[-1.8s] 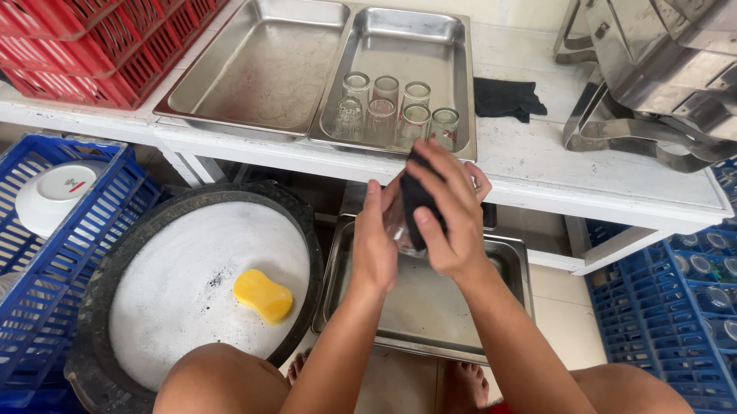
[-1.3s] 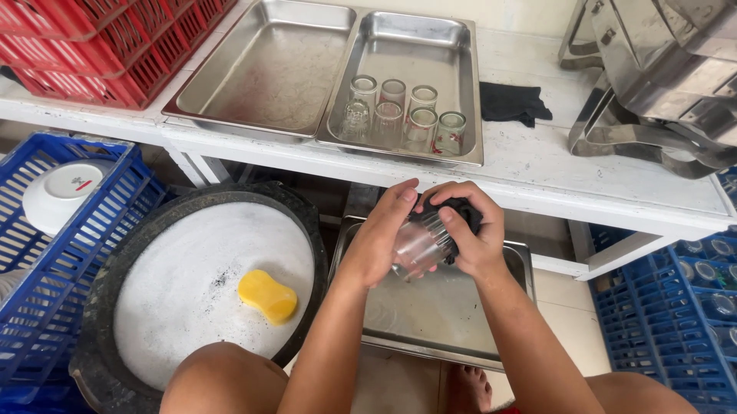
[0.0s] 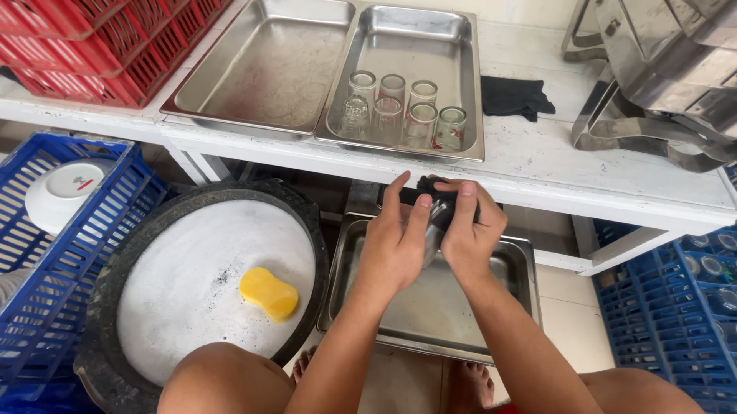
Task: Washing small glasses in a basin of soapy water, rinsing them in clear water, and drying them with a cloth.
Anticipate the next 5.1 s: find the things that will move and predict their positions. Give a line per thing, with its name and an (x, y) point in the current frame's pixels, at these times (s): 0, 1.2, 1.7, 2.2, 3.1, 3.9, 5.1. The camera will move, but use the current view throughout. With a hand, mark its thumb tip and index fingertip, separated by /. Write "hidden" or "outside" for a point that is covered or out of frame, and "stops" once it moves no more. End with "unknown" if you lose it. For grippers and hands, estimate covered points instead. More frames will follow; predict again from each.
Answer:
small clear ribbed glass: (434, 230) (366, 183) (403, 205) (386, 194) (389, 191) (318, 171) (357, 194)
black cloth: (431, 200) (389, 204) (411, 209) (384, 206) (388, 192) (415, 193) (374, 200)
left hand: (427, 198)/(408, 178) (341, 175)/(346, 177) (406, 227)/(375, 145) (377, 195)/(358, 146) (371, 193)/(375, 174) (292, 163)/(298, 155) (327, 179)/(366, 184)
right hand: (469, 180)/(433, 189) (408, 251)/(383, 193) (461, 279)/(405, 180) (394, 270)/(368, 208) (409, 275)/(387, 197) (432, 200)/(427, 187) (380, 221)/(367, 196)

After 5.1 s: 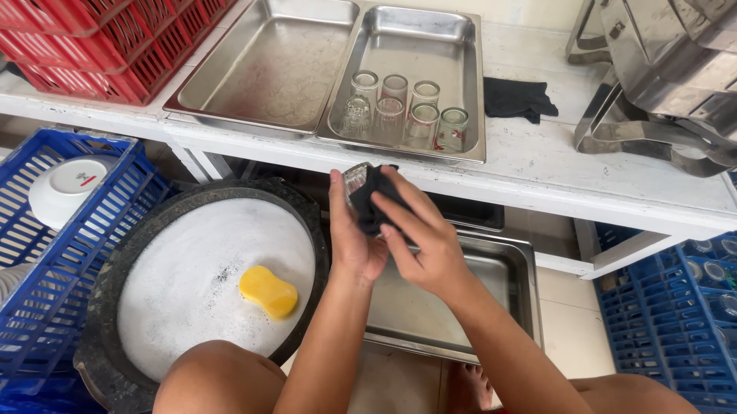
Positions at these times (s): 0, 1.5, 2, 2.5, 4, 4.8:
small clear ribbed glass: (360, 193) (368, 187) (381, 203) (376, 185) (391, 191) (382, 185)
black cloth: (378, 199) (398, 204) (402, 183) (399, 205) (400, 192) (395, 207)
left hand: (331, 177)/(370, 184) (358, 167)/(379, 184) (364, 174)/(390, 187) (355, 170)/(387, 178) (376, 180)/(388, 194) (360, 177)/(375, 187)
right hand: (383, 220)/(371, 195) (396, 224)/(399, 180) (403, 202)/(400, 169) (396, 226)/(391, 197) (404, 206)/(383, 179) (394, 221)/(394, 166)

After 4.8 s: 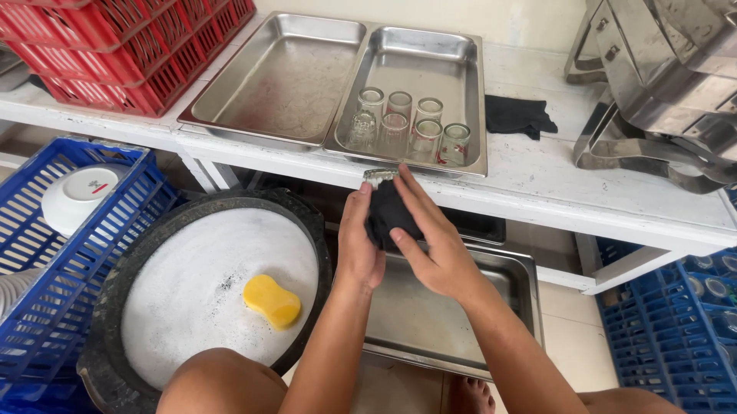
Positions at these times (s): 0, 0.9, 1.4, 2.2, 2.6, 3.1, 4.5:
small clear ribbed glass: (381, 193) (397, 222) (417, 221) (353, 198) (354, 201) (391, 199) (368, 211)
black cloth: (394, 214) (421, 204) (430, 195) (417, 206) (381, 210) (386, 197) (376, 229)
left hand: (360, 186)/(375, 196) (418, 226)/(406, 187) (445, 233)/(419, 196) (322, 187)/(349, 187) (328, 193)/(340, 203) (391, 191)/(364, 160) (370, 191)/(364, 160)
right hand: (393, 227)/(393, 174) (429, 198)/(416, 170) (446, 193)/(430, 174) (418, 209)/(424, 189) (375, 229)/(379, 213) (385, 279)/(381, 198) (474, 227)/(373, 203)

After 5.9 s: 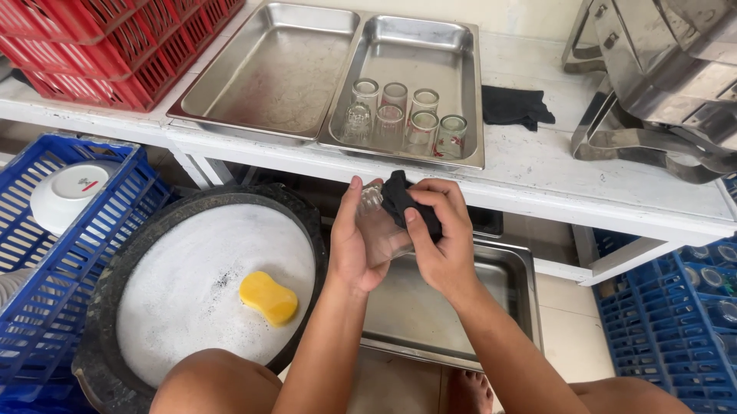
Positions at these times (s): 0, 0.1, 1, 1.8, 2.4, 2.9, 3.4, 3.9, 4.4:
small clear ribbed glass: (381, 223) (375, 216) (379, 195) (393, 194) (381, 192) (380, 192) (397, 206) (394, 197) (406, 219)
black cloth: (407, 204) (397, 215) (394, 223) (409, 220) (402, 222) (400, 219) (430, 194) (436, 205) (435, 219)
left hand: (353, 174)/(388, 173) (349, 168)/(379, 173) (356, 178)/(375, 197) (370, 184)/(376, 201) (366, 184)/(370, 195) (361, 188)/(364, 193) (392, 194)/(396, 181) (419, 212)/(392, 167) (427, 228)/(418, 181)
right hand: (411, 209)/(403, 196) (399, 225)/(391, 211) (387, 238)/(375, 222) (405, 234)/(396, 215) (402, 237)/(391, 217) (398, 234)/(387, 212) (430, 195)/(424, 167) (431, 196)/(424, 174) (435, 187)/(437, 181)

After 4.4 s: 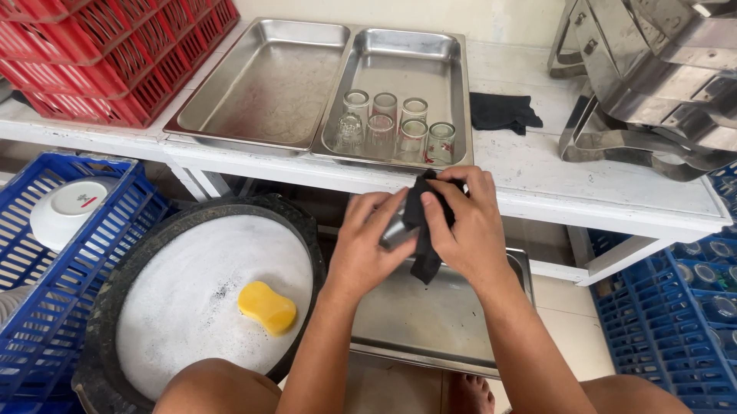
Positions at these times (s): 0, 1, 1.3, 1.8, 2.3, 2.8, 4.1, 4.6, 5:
small clear ribbed glass: (398, 225) (396, 224) (401, 226) (403, 229) (411, 251) (409, 240) (369, 205) (391, 209) (366, 221)
black cloth: (426, 224) (409, 201) (419, 235) (420, 235) (429, 232) (436, 245) (393, 221) (399, 231) (369, 236)
left hand: (419, 233)/(409, 188) (418, 228)/(371, 181) (421, 230)/(380, 185) (426, 243)/(391, 184) (413, 231)/(397, 203) (414, 264)/(408, 196) (349, 197)/(361, 207) (394, 211)/(367, 171) (352, 192)/(354, 173)
right hand: (425, 193)/(427, 187) (420, 216)/(394, 195) (440, 197)/(402, 185) (418, 201)/(400, 193) (425, 215)/(410, 213) (429, 209)/(438, 233) (401, 222)/(387, 207) (402, 277)/(385, 238) (389, 294)/(349, 221)

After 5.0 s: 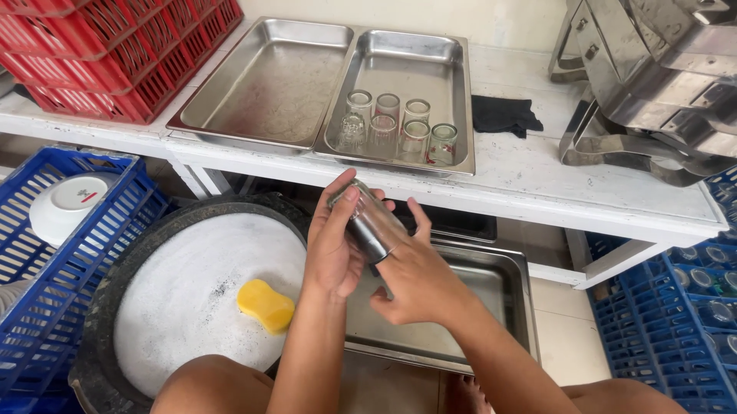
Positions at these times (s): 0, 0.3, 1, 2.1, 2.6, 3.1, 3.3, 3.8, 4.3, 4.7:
small clear ribbed glass: (365, 221) (360, 224) (357, 227) (388, 222) (469, 210) (475, 196) (471, 180) (474, 69) (449, 105) (442, 117)
black cloth: (368, 236) (364, 256) (360, 245) (446, 240) (553, 151) (523, 166) stops
left hand: (351, 192)/(354, 173) (330, 188)/(347, 172) (356, 198)/(344, 182) (368, 188)/(379, 196) (456, 172)/(459, 185) (454, 156)/(463, 174) (444, 132)/(465, 145) (422, 30)/(433, 59) (413, 53)/(420, 82) (410, 55)/(416, 87)
right hand: (388, 293)/(348, 221) (380, 312)/(353, 236) (370, 292)/(342, 232) (460, 239)/(430, 214) (557, 168)/(562, 140) (496, 168)/(494, 172) (473, 190)/(481, 168) (457, 90)/(485, 46) (439, 119)/(454, 90) (440, 130)/(446, 107)

